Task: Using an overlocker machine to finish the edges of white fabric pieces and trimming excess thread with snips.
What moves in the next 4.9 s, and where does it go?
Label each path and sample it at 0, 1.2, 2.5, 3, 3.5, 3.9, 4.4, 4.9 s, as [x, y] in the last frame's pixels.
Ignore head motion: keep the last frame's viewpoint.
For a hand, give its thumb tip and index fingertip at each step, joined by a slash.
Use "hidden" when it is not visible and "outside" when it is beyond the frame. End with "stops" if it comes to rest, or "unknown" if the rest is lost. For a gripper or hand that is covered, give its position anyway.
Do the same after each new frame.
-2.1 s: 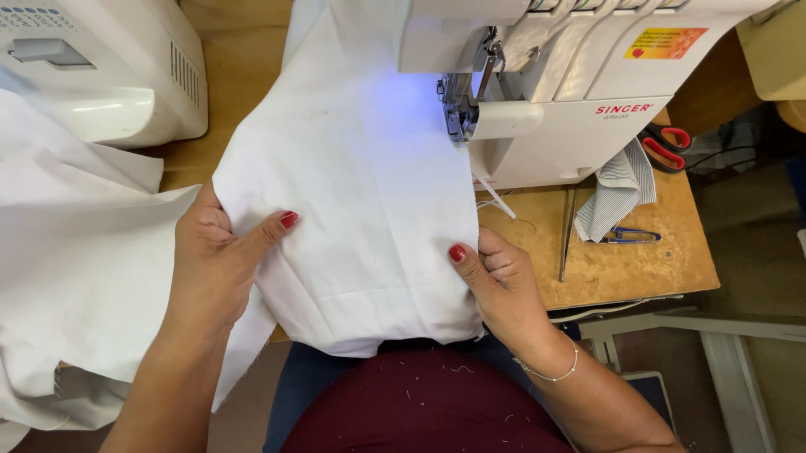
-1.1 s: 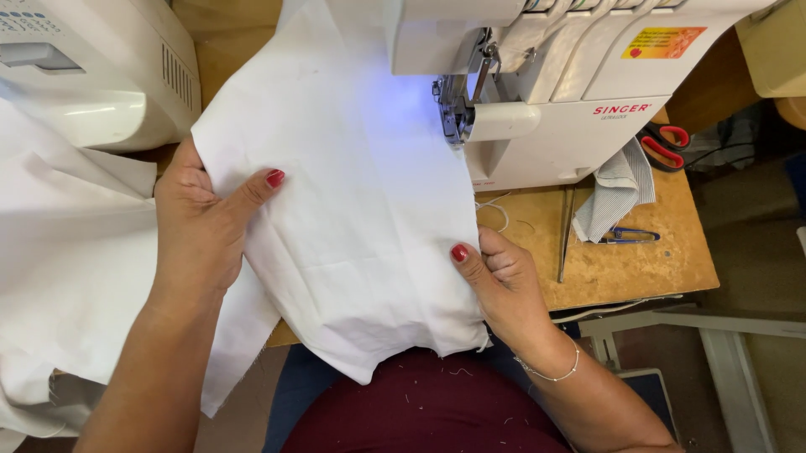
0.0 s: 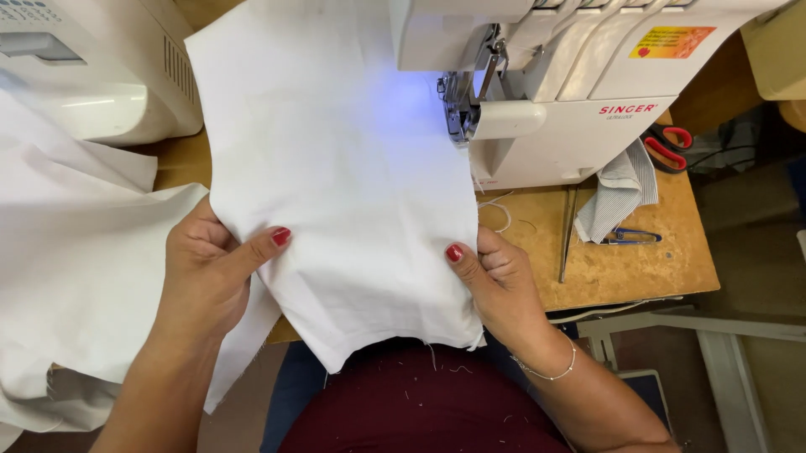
white fabric piece: [338, 170] [338, 143] [350, 127] [345, 112] [340, 103] [340, 89] [331, 71] [328, 57]
left hand: [290, 233]/[273, 189] [285, 166]/[256, 130] [461, 281]/[462, 261] [458, 263]/[466, 250] [444, 231]/[466, 220] [418, 220]/[459, 208] [397, 202]/[451, 190] [380, 185]/[448, 167]
right hand: [448, 240]/[438, 243] [455, 248]/[446, 250] [472, 243]/[462, 267] [479, 234]/[464, 260] [481, 221]/[460, 246] [477, 215]/[455, 245] [471, 223]/[446, 247] [465, 229]/[443, 251]

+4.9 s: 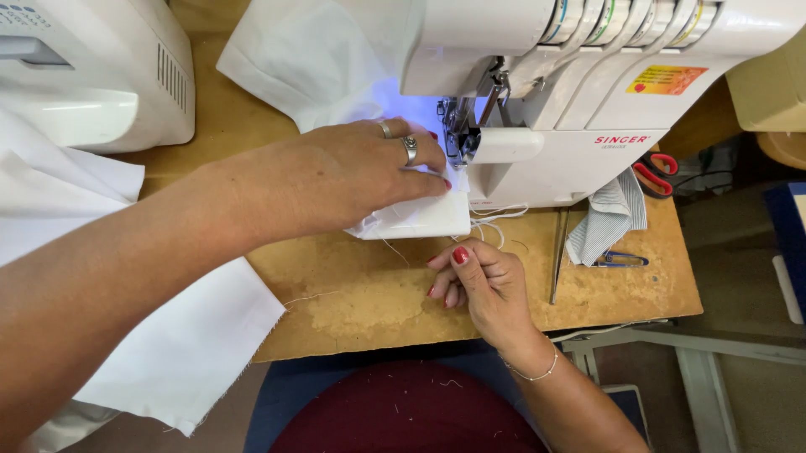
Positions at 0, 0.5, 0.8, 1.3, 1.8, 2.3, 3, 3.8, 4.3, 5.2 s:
white fabric piece: [325, 73] [316, 52] [315, 43] [303, 31] [306, 16] [267, 68] [247, 105] [309, 166] [305, 189] [338, 190]
blue thread snips: [618, 259] [618, 259] [618, 259] [600, 260] [622, 293] [434, 178] [437, 283] [508, 263] stops
left hand: [373, 202]/[442, 187] [367, 165]/[438, 165] [357, 153]/[431, 149] [370, 117]/[417, 117] [350, 96]/[390, 69] [301, 161]/[319, 134] [205, 184]/[218, 169] [378, 310]/[386, 278] [283, 303]/[316, 284] [275, 144]/[295, 179]
right hand: [458, 250]/[434, 270] [454, 248]/[429, 267] [529, 278]/[507, 279] [607, 271]/[610, 254] [631, 304]/[619, 263] [443, 187]/[442, 151] [445, 280]/[440, 250] [356, 311]/[415, 255] [433, 283]/[448, 241] [410, 251]/[426, 226]

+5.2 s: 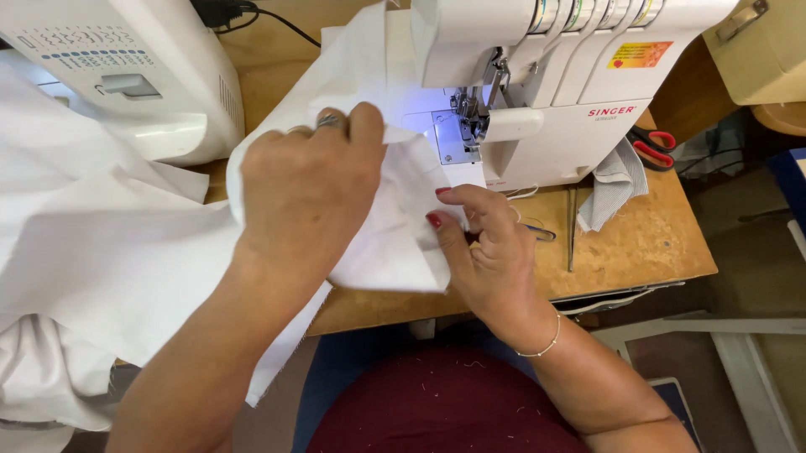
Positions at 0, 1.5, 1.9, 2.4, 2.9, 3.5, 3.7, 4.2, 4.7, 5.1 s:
white fabric piece: [378, 170] [341, 143] [353, 134] [349, 124] [341, 108] [353, 113] [348, 120] [349, 109] [340, 103] [329, 89]
left hand: [326, 136]/[345, 162] [489, 166]/[444, 123] [482, 250]/[462, 168] [454, 251]/[457, 164] [445, 202]/[448, 141] [451, 202]/[440, 212] [466, 228]/[449, 205] [453, 237]/[442, 152] [453, 203]/[438, 129] [411, 130]/[405, 129]
right hand: [440, 218]/[451, 195] [477, 131]/[491, 138] [470, 247]/[475, 198] [462, 236]/[473, 198] [457, 206]/[468, 174] [470, 188]/[463, 174] [469, 219]/[474, 211] [482, 217]/[480, 211] [475, 194]/[474, 186] [476, 178]/[472, 167]

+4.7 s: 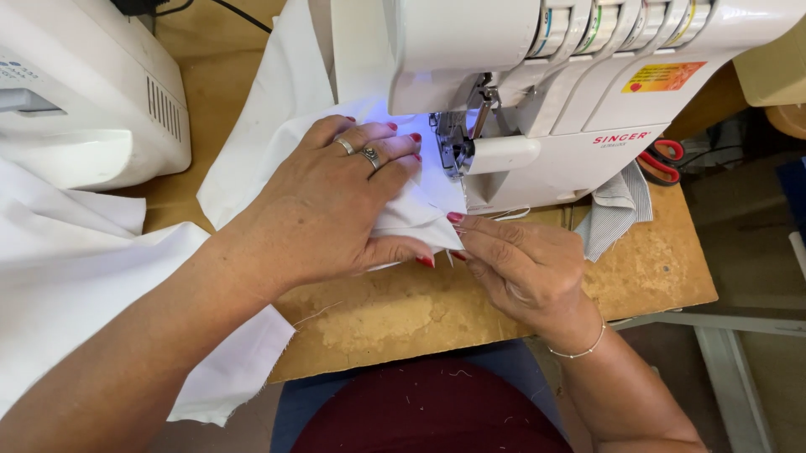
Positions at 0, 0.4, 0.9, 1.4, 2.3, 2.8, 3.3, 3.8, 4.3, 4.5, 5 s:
white fabric piece: [290, 136] [274, 120] [328, 153] [320, 148] [346, 219] [325, 152] [337, 156] [331, 152] [321, 132] [309, 131] [312, 147]
left hand: [432, 258]/[416, 160] [381, 166]/[375, 163] [437, 260]/[436, 264] [436, 327]/[432, 218] [402, 176]/[407, 152] [434, 269]/[433, 269] [434, 298]/[438, 242] [425, 290]/[443, 245] [416, 212]/[426, 218] [412, 183]/[415, 199] [402, 185]/[415, 212]
right hand: [457, 247]/[457, 237] [460, 226]/[455, 214] [455, 274]/[458, 263] [460, 293]/[460, 279] [456, 227]/[458, 218] [466, 251]/[455, 249] [467, 277]/[465, 270] [468, 266]/[464, 262] [478, 224]/[455, 189] [459, 197]/[465, 200] [480, 206]/[460, 213]

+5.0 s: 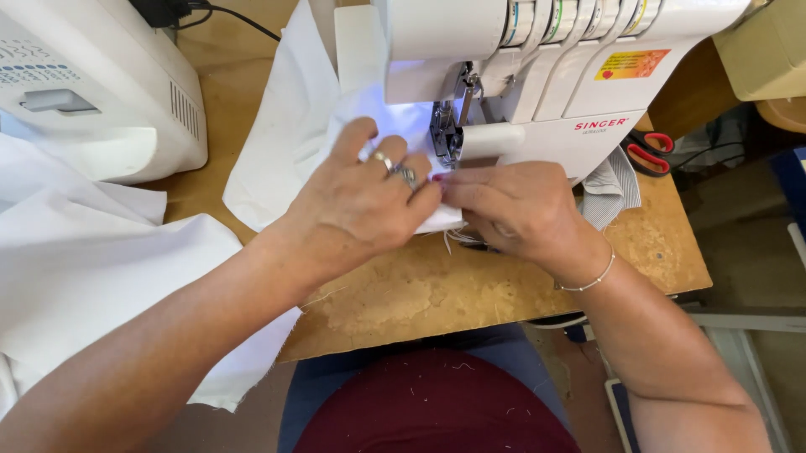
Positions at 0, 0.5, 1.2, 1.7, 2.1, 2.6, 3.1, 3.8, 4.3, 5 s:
white fabric piece: [315, 132] [335, 140] [321, 126] [324, 78] [331, 139] [333, 131] [325, 118] [322, 95] [340, 134] [331, 118]
left hand: [395, 165]/[407, 191] [429, 283]/[431, 217] [422, 265]/[427, 191] [384, 141]/[388, 127] [409, 231]/[412, 242] [442, 269]/[429, 192] [441, 250]/[431, 170] [343, 160]/[365, 163] [436, 278]/[424, 220] [431, 245]/[419, 177]
right hand: [468, 186]/[448, 191] [466, 231]/[453, 228] [444, 221]/[448, 196] [445, 207]/[445, 180] [453, 210]/[447, 200] [455, 230]/[459, 225] [459, 204]/[456, 202] [459, 194]/[452, 187] [455, 250]/[463, 247] [455, 225]/[450, 213]

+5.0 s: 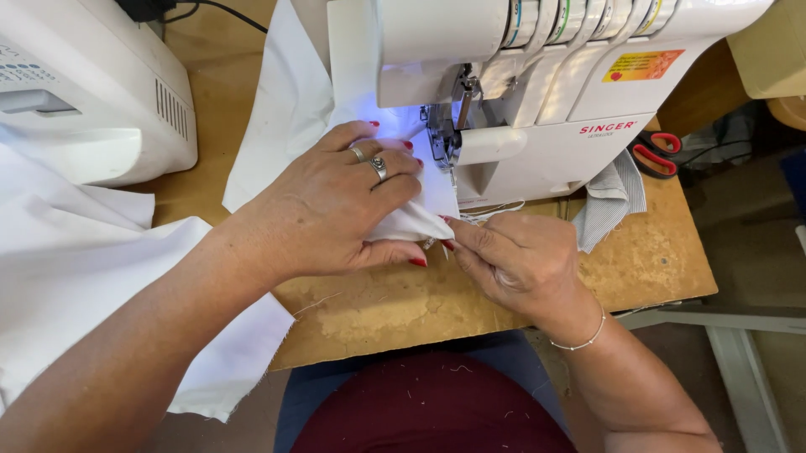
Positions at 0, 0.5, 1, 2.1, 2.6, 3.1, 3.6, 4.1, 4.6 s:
white fabric piece: [321, 123] [303, 89] [341, 153] [330, 160] [328, 151] [329, 142] [325, 135] [310, 113] [291, 80]
left hand: [427, 258]/[415, 186] [374, 156]/[386, 165] [431, 243]/[425, 256] [442, 318]/[423, 218] [438, 305]/[427, 196] [425, 227]/[428, 209] [416, 200]/[423, 201] [397, 181]/[420, 177] [416, 182]/[405, 123]
right hand: [452, 235]/[447, 223] [470, 211]/[453, 206] [464, 246]/[454, 235] [451, 274]/[450, 272] [459, 255]/[457, 249] [465, 232]/[451, 223] [461, 226]/[446, 201] [447, 239]/[449, 197] [523, 276]/[523, 258]

